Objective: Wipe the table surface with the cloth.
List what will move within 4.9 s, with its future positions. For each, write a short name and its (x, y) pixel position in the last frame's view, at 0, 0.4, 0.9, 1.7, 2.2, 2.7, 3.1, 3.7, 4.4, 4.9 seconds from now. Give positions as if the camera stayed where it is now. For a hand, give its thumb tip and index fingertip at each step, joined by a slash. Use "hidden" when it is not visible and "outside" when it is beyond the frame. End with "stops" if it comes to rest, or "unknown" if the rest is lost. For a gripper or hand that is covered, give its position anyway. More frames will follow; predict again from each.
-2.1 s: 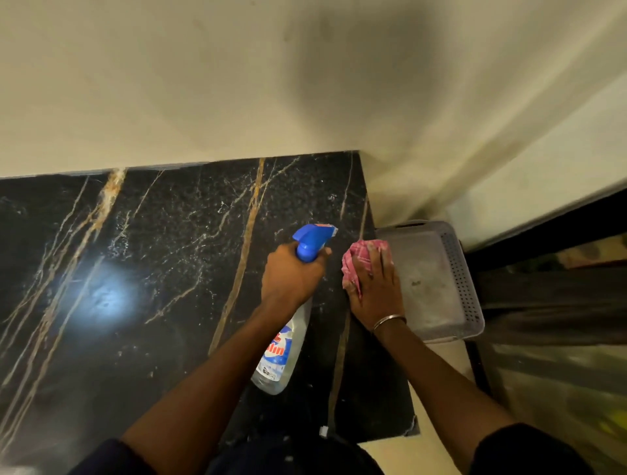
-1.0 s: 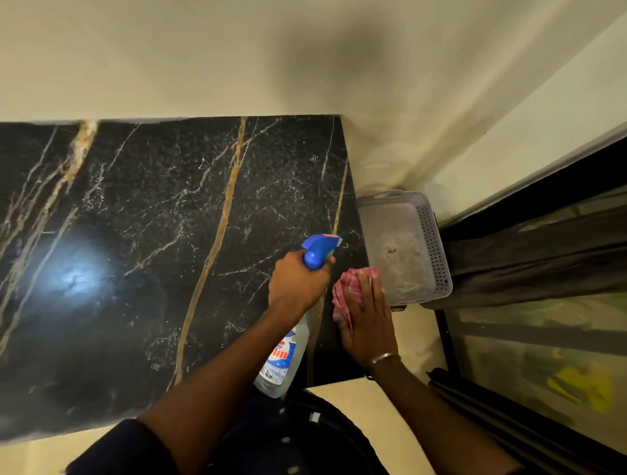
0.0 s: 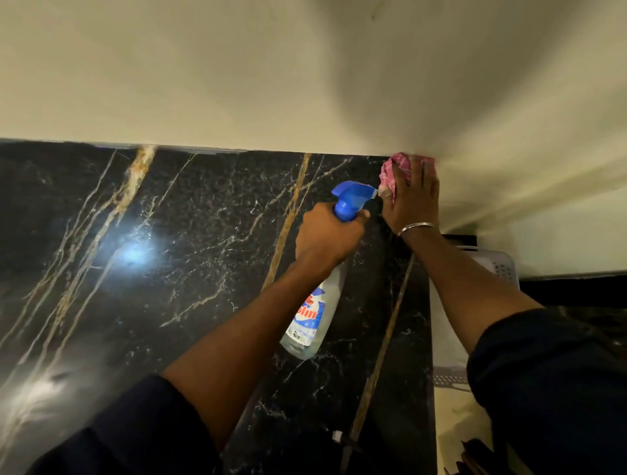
clear spray bottle with blue trigger: (325, 274) (257, 290) (59, 260) outside outside (96, 250) (230, 247) (187, 242) outside outside
pink checked cloth: (406, 176) (358, 178) (200, 169) (86, 158) (7, 151) (205, 163) (331, 168) (356, 176) (63, 159) outside
left hand: (363, 210)/(352, 221) (295, 221)/(285, 232) (90, 191)/(84, 206) outside outside (122, 180)/(122, 184) (263, 182)/(260, 187) (220, 176)/(213, 181) outside outside
right hand: (388, 191)/(399, 167) (335, 192)/(344, 157) (177, 181)/(185, 150) unknown

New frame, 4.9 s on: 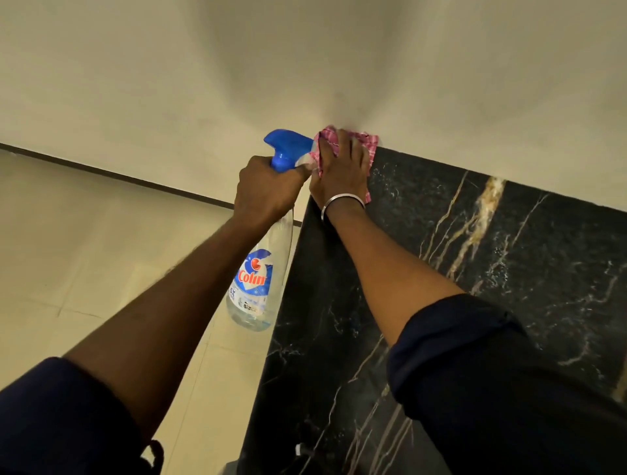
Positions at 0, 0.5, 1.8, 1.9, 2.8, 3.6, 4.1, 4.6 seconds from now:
clear spray bottle with blue trigger: (266, 235) (252, 320) outside outside (247, 301) outside outside outside
pink checked cloth: (345, 155) (332, 207) (278, 430) (288, 386) (344, 156) (280, 418) outside outside
left hand: (306, 161)/(295, 174) (289, 251)/(278, 257) (214, 457)/(203, 468) (227, 425)/(215, 434) (276, 234)/(267, 243) (225, 463)/outside outside outside
right hand: (316, 168)/(325, 136) (303, 224)/(310, 192) (236, 456)/(252, 407) (249, 409)/(266, 365) (317, 169)/(325, 141) (236, 448)/(248, 403) outside outside

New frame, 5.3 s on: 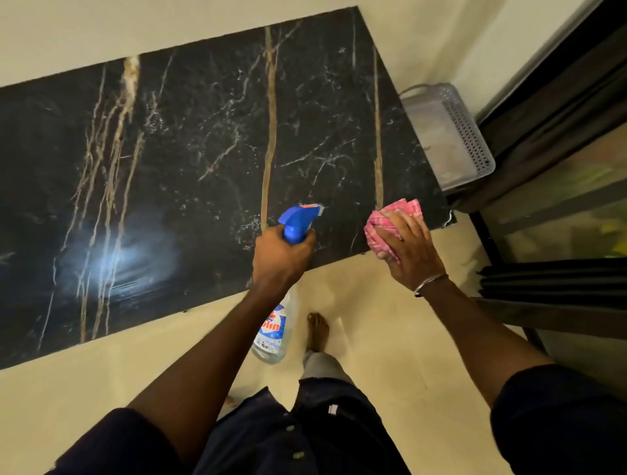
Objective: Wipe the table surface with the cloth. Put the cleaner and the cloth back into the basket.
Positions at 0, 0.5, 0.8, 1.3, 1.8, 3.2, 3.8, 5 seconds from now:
clear spray bottle with blue trigger: (282, 287) (284, 265) (233, 262) (80, 226) (57, 167) (202, 168) (152, 144) (483, 38)
pink checked cloth: (393, 226) (413, 213) (343, 213) (165, 178) (168, 107) (288, 151) (262, 131) (469, 123)
left hand: (311, 231)/(302, 238) (314, 209)/(307, 216) (258, 199)/(252, 208) (98, 156)/(93, 171) (79, 105)/(71, 116) (208, 97)/(206, 113) (165, 77)/(157, 89) (501, 28)/(489, 33)
right hand: (383, 249)/(379, 223) (392, 224)/(399, 205) (320, 229)/(330, 204) (140, 216)/(143, 187) (148, 125)/(156, 109) (302, 117)/(283, 134) (260, 116)/(268, 115) (481, 115)/(473, 125)

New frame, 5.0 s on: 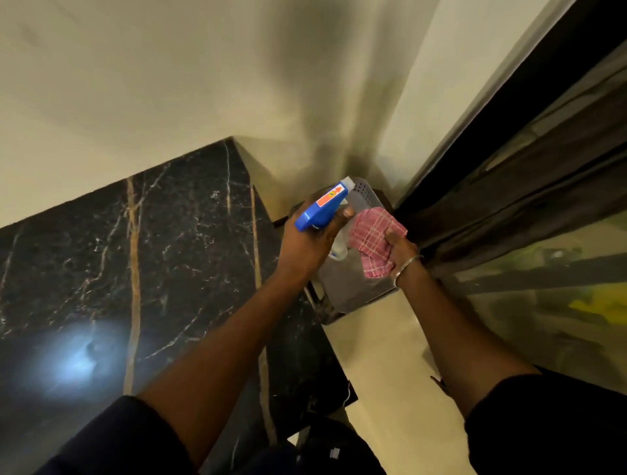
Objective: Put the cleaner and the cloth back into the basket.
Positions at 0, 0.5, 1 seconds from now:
clear spray bottle with blue trigger: (329, 223) (342, 238) (347, 246)
left hand: (346, 212)/(335, 215) (352, 237)/(343, 228) (360, 252)/(350, 236)
right hand: (384, 234)/(381, 240) (375, 240)/(377, 245) (374, 254)/(379, 251)

